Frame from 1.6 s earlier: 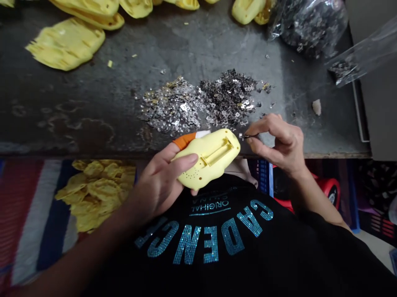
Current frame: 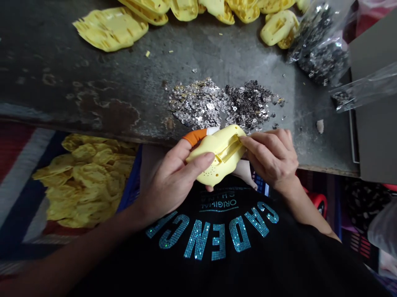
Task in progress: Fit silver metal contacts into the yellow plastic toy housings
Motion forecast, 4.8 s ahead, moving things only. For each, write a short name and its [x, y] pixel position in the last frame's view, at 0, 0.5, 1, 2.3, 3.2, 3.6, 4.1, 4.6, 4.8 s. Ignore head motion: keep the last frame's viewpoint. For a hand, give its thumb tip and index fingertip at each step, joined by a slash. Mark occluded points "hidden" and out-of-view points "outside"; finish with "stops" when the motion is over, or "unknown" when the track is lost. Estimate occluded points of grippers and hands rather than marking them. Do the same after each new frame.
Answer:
yellow plastic toy housing: [217, 155] [217, 152] [236, 168] hidden [215, 159] [215, 159] [216, 158] [214, 163] [214, 167]
small silver metal contact: hidden hidden hidden hidden [229, 148] [224, 145] [225, 146] [223, 151] [223, 156]
left hand: [218, 152]/[215, 132] [216, 154]/[210, 131] [234, 217]/[228, 143] unknown
right hand: [248, 147]/[235, 138] [247, 142]/[241, 132] [240, 152]/[242, 136] [258, 152]/[254, 151] [234, 157]/[232, 152] [230, 162]/[225, 153] [233, 161]/[222, 153] [230, 173]/[221, 156] [227, 181]/[222, 163]

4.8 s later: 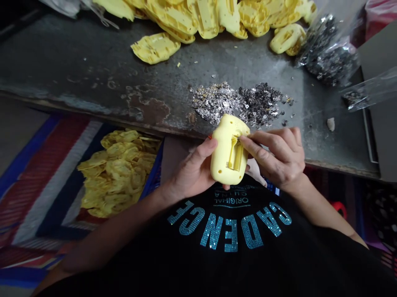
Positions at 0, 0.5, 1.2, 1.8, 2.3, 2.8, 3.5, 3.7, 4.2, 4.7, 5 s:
yellow plastic toy housing: [230, 149] [234, 164] [241, 153] [235, 141] [234, 141] [238, 141] [239, 141] [239, 141] [234, 141] [241, 140] [243, 139]
small silver metal contact: [238, 138] [246, 153] [249, 145] [246, 132] [243, 133] [247, 133] hidden hidden hidden hidden hidden
left hand: [219, 137]/[241, 137] [222, 153]/[244, 147] [240, 152]/[237, 124] [229, 134]/[233, 117] [227, 134]/[232, 120] [232, 138]/[237, 123] [235, 140]/[239, 124] [234, 139]/[240, 125] [224, 130]/[234, 126] [239, 145]/[238, 126] [236, 149]/[241, 141]
right hand: [241, 162]/[238, 139] [260, 163]/[249, 156] [254, 145]/[255, 147] [252, 133]/[251, 136] [248, 133]/[249, 136] [251, 132]/[251, 136] [240, 134]/[254, 137] [238, 135]/[252, 136] [251, 134]/[250, 132] [243, 138]/[241, 115] [248, 139]/[252, 114]

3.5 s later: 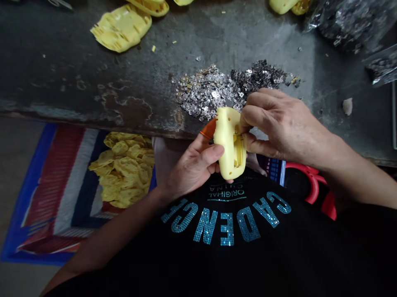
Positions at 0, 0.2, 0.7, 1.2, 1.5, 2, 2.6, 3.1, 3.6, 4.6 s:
yellow plastic toy housing: [230, 144] [230, 143] [225, 142] [232, 142] [236, 139] [172, 126] [194, 134] [217, 149] [221, 151] [220, 148]
left hand: [224, 145]/[230, 121] [222, 143]/[231, 122] [209, 134]/[226, 122] [229, 151]/[229, 123] [227, 153]/[234, 140] [157, 124]/[187, 111] [183, 129]/[198, 118] [203, 142]/[222, 129] [207, 138]/[237, 138] [204, 134]/[233, 139]
right hand: [230, 136]/[248, 136] [227, 138]/[245, 135] [243, 135]/[243, 131] [235, 139]/[231, 110] [242, 139]/[244, 109] [254, 117]/[252, 113] [240, 123]/[242, 128] [236, 132]/[241, 134] [234, 136]/[240, 138] [237, 135]/[234, 135]

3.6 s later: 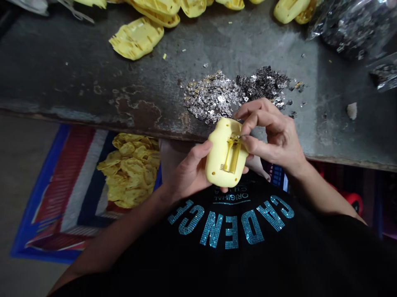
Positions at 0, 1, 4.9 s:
yellow plastic toy housing: [137, 38] [137, 38] [213, 165]
left hand: [213, 140]/[241, 141] [211, 136]/[237, 141] [215, 157]/[224, 139]
right hand: [239, 139]/[245, 141] [242, 138]/[239, 137] [290, 119]/[292, 118]

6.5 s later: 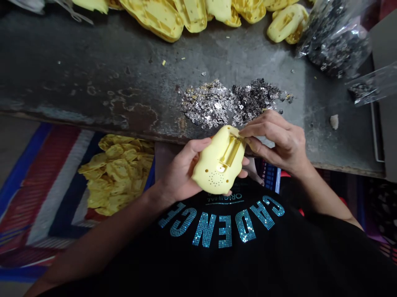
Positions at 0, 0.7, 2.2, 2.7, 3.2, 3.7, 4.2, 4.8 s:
yellow plastic toy housing: [220, 160] [220, 154] hidden [202, 127] [216, 130] [229, 137] [225, 148] [225, 150]
small silver metal contact: hidden hidden [275, 125] [274, 128] [279, 133] [280, 131] [236, 137] [231, 138]
right hand: [246, 141]/[239, 138] [241, 138]/[237, 125] [276, 129]/[271, 129] [277, 129]/[276, 128] [281, 137]/[282, 134] [282, 136]/[279, 136] [240, 143]/[237, 141] [234, 151]/[237, 148]

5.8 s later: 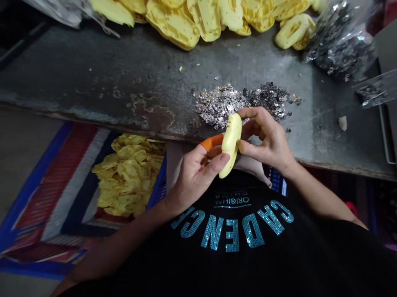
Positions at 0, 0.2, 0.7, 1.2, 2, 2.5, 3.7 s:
yellow plastic toy housing: [230, 145] [231, 149] [187, 123] [203, 121] [211, 127] [223, 137] [240, 153]
left hand: [227, 156]/[228, 137] [226, 159]/[229, 147] [176, 120]/[192, 112] [185, 113]/[208, 113] [195, 122]/[218, 123] [214, 132]/[228, 128] [233, 139]/[244, 140]
right hand: [233, 144]/[236, 121] [232, 148]/[235, 123] [244, 122]/[239, 122] [248, 127]/[247, 128] [249, 142]/[247, 144] [256, 153]/[255, 154] [244, 141]/[251, 141]

